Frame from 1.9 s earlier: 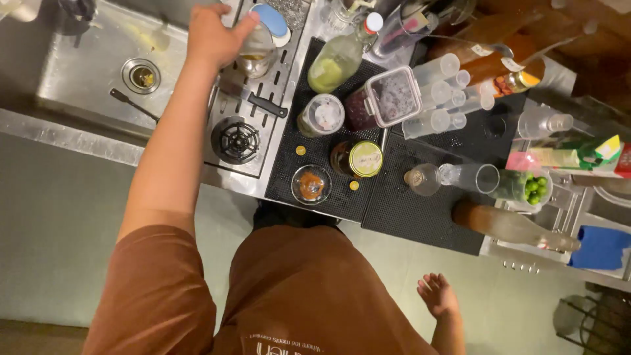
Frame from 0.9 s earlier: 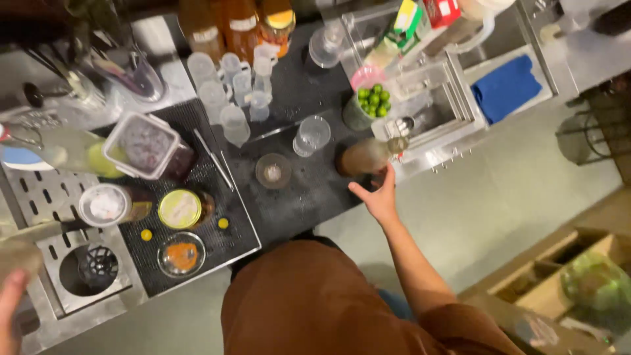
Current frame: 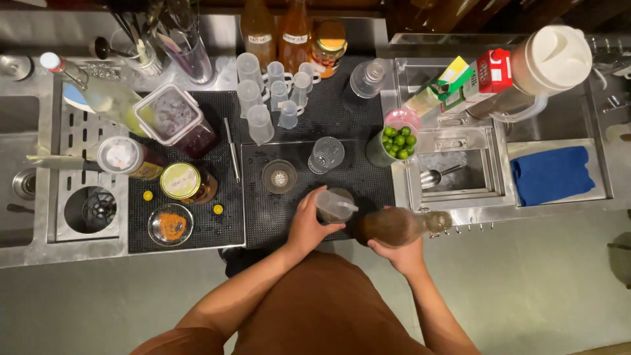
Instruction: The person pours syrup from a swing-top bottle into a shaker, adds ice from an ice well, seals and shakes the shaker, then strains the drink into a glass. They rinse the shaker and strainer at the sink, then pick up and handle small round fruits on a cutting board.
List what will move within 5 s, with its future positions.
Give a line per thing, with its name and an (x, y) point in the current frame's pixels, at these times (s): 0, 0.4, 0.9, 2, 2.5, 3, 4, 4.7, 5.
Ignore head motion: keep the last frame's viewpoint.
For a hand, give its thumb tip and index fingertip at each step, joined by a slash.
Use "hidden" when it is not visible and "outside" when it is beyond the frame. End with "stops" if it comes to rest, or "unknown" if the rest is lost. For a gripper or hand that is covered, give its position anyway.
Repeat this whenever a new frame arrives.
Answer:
small plastic measuring cup: (335, 205) (333, 202) (319, 210) (367, 193) (370, 190) (371, 191) (373, 190) (327, 200) (322, 202)
swing-top bottle of brown syrup: (398, 226) (405, 216) (429, 196) (483, 188) (489, 182) (486, 182) (466, 184) (415, 204) (402, 187)
left hand: (342, 225)/(323, 185) (334, 209)/(324, 184) (315, 223)/(315, 196) (362, 208)/(350, 180) (364, 206)/(351, 180) (363, 206)/(350, 180) (364, 208)/(350, 180) (324, 215)/(318, 188) (314, 217)/(317, 191)
right hand: (370, 243)/(387, 210) (373, 232)/(394, 200) (422, 211)/(453, 176) (483, 189)/(503, 172) (493, 192)/(518, 171) (486, 191)/(510, 168) (454, 191)/(489, 164) (396, 221)/(428, 188) (379, 204)/(413, 174)

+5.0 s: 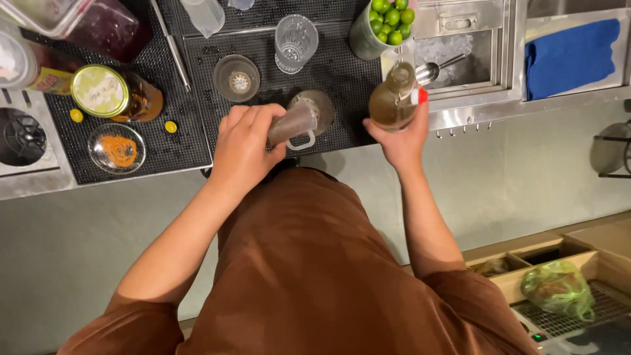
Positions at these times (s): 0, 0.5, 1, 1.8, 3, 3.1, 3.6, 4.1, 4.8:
clear plastic shaker body: (314, 110) (314, 110) (309, 113) (283, 127) (271, 136) (269, 139) (293, 165) (589, 151) outside
small plastic measuring cup: (293, 122) (309, 106) (309, 106) (287, 121) (309, 128) (322, 108) (297, 119) stops
swing-top bottle of brown syrup: (394, 100) (377, 73) (380, 81) stops
left hand: (281, 144)/(281, 112) (301, 148)/(277, 78) (317, 143)/(287, 87) (298, 143)/(267, 105) (278, 159)/(246, 122) (277, 159)/(246, 121) (321, 180)/(296, 142) outside/(627, 138) outside
right hand: (365, 121)/(410, 81) (344, 93)/(381, 66) (349, 111)/(382, 87) (297, 133)/(300, 126) (321, 127)/(319, 136) (325, 120)/(328, 125) (348, 124)/(334, 134) (588, 199)/(590, 207) outside

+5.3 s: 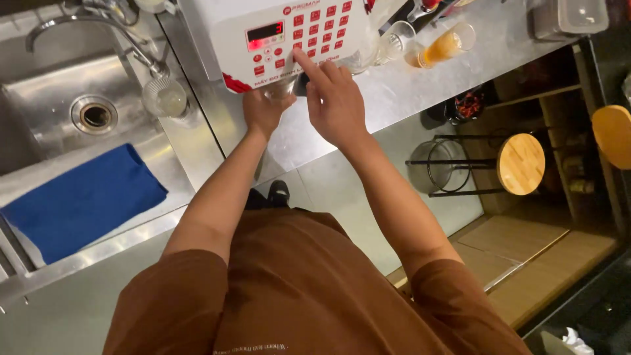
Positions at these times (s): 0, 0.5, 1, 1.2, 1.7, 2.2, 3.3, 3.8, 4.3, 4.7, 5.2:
clear plastic shaker body: (280, 91) (276, 77) (211, 206) (108, 284) outside outside outside outside outside outside outside
metal ice scoop: outside outside outside outside (112, 175) (112, 161) outside (110, 163) (102, 180) outside (44, 192)
left hand: (295, 98)/(280, 79) (292, 84)/(271, 69) (232, 226)/(180, 192) (141, 281)/(70, 286) (12, 354)/outside outside outside outside outside outside outside
right hand: (312, 86)/(298, 51) (332, 168)/(331, 166) (258, 208)/(257, 199) (130, 212)/(129, 205) (117, 171)/(128, 165) (115, 159)/(122, 154) outside (114, 154)/(118, 150) (104, 166)/(110, 163) outside/(2, 187) (80, 172)/(106, 164)

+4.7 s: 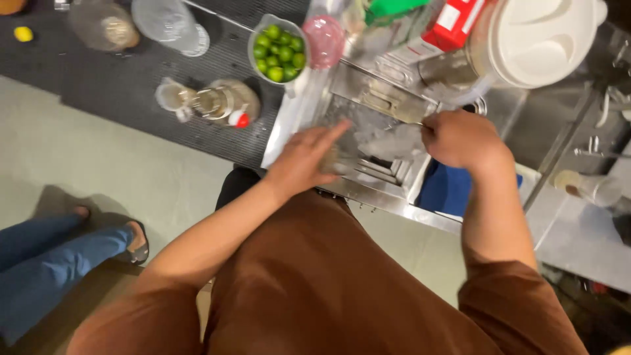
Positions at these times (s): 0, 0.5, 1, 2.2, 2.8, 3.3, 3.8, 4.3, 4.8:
clear plastic shaker body: (335, 155) (254, 180) outside outside outside hidden outside outside outside
metal ice scoop: (392, 141) (364, 130) hidden hidden hidden hidden hidden hidden hidden
shaker strainer lid: (104, 26) (104, 26) (104, 26) outside outside hidden outside outside outside
left hand: (334, 181)/(344, 121) (251, 211)/(266, 148) (31, 107)/outside (25, 25)/outside (19, 8)/outside outside unknown
right hand: (425, 134)/(426, 134) (387, 138)/(396, 147) (136, 136)/(146, 83) outside outside unknown

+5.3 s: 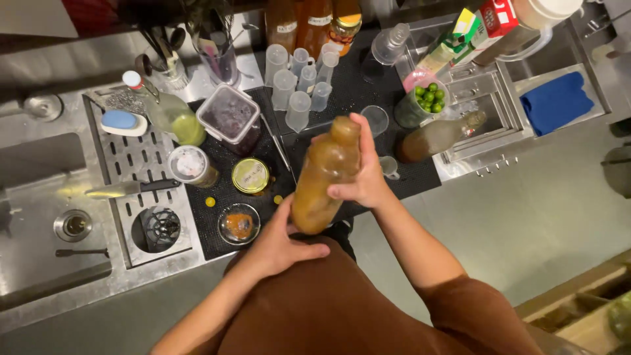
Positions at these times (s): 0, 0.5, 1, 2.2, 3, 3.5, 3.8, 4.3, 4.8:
clear plastic shaker body: (318, 194) (335, 192) (329, 210) (418, 181) (352, 170) (351, 154) stops
shaker strainer lid: (338, 147) (341, 182) (329, 199) (364, 192) (358, 162) (360, 143) stops
small clear shaker cap: (345, 129) (345, 175) (327, 194) (335, 200) hidden hidden (332, 141) (326, 128) (326, 128)
ribbed footed glass: (374, 121) (374, 121) (374, 121) (374, 121) (374, 121) (374, 121) (374, 121) (423, 111) (291, 238)
left hand: (326, 250)/(304, 191) (325, 233)/(299, 166) (344, 194)/(327, 178) (337, 213)/(332, 184) (343, 250)/(345, 232) (411, 191)/(401, 161) (346, 139)/(327, 115) (324, 151)/(313, 125) (304, 236)/(285, 207)
right hand: (333, 190)/(358, 112) (322, 217)/(342, 161) (307, 226)/(327, 179) (382, 197)/(367, 170) (335, 183)/(367, 148) (387, 172)/(405, 138) (365, 138)/(393, 90) (401, 131)/(471, 79) (308, 246)/(293, 172)

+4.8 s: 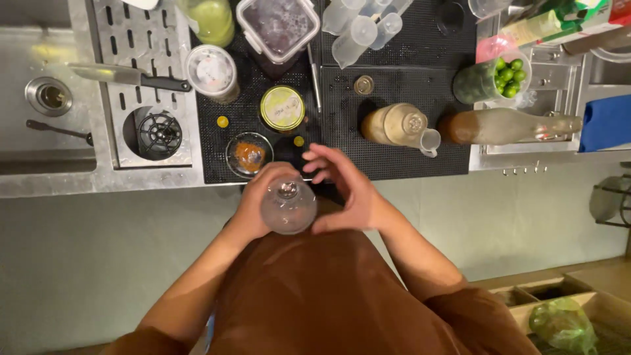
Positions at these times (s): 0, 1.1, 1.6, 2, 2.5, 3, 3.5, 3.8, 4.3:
ribbed footed glass: (289, 202) (191, 170) (159, 170) (161, 167) (179, 190) (173, 187) (158, 174) (156, 174) (155, 170)
small green citrus half: (299, 141) (222, 165) (68, 187) (68, 187) (61, 178) (76, 172) (136, 161) (121, 157) (158, 171)
left hand: (306, 209)/(295, 172) (179, 208)/(162, 175) (129, 208)/(109, 165) (122, 200)/(85, 157) (125, 221)/(110, 175) (119, 219)/(98, 170) (102, 198)/(61, 162) (96, 196)/(57, 161) (106, 198)/(62, 159)
right hand: (311, 227)/(321, 140) (236, 169)/(231, 154) (98, 195)/(77, 179) (97, 193)/(76, 174) (99, 185)/(64, 174) (102, 183)/(83, 165) (144, 171)/(152, 156) (132, 167)/(135, 150) (172, 174)/(165, 163)

